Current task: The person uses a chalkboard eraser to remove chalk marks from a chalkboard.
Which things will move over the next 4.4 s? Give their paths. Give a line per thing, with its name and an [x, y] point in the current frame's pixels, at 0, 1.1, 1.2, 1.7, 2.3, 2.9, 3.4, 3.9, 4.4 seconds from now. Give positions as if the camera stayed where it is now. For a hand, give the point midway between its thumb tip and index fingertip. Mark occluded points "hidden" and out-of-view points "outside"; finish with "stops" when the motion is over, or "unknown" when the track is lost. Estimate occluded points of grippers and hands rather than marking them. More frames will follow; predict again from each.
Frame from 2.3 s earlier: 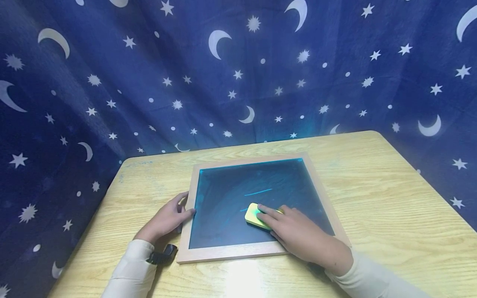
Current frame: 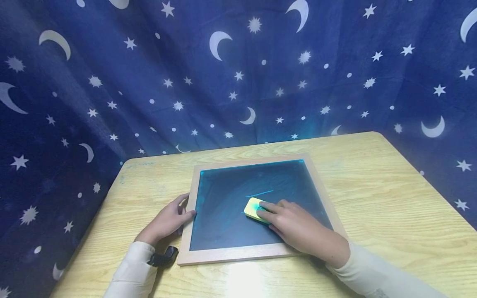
yellow chalkboard eraser: [258, 210] [252, 213] [256, 210] [275, 201] [265, 210] [254, 220] [266, 205] [281, 192] [283, 189]
right hand: [265, 222] [260, 225] [265, 222] [283, 211] [273, 223] [264, 233] [275, 216] [288, 202] [290, 198]

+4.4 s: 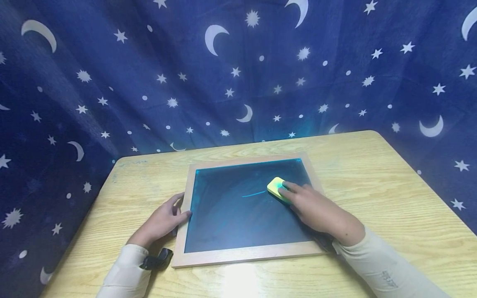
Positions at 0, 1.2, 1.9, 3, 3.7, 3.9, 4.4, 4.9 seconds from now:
yellow chalkboard eraser: [280, 190] [250, 217] [267, 194] [254, 197] [229, 220] [233, 214] [266, 194] [272, 189]
right hand: [287, 198] [262, 227] [274, 202] [263, 207] [240, 229] [245, 223] [275, 202] [277, 198]

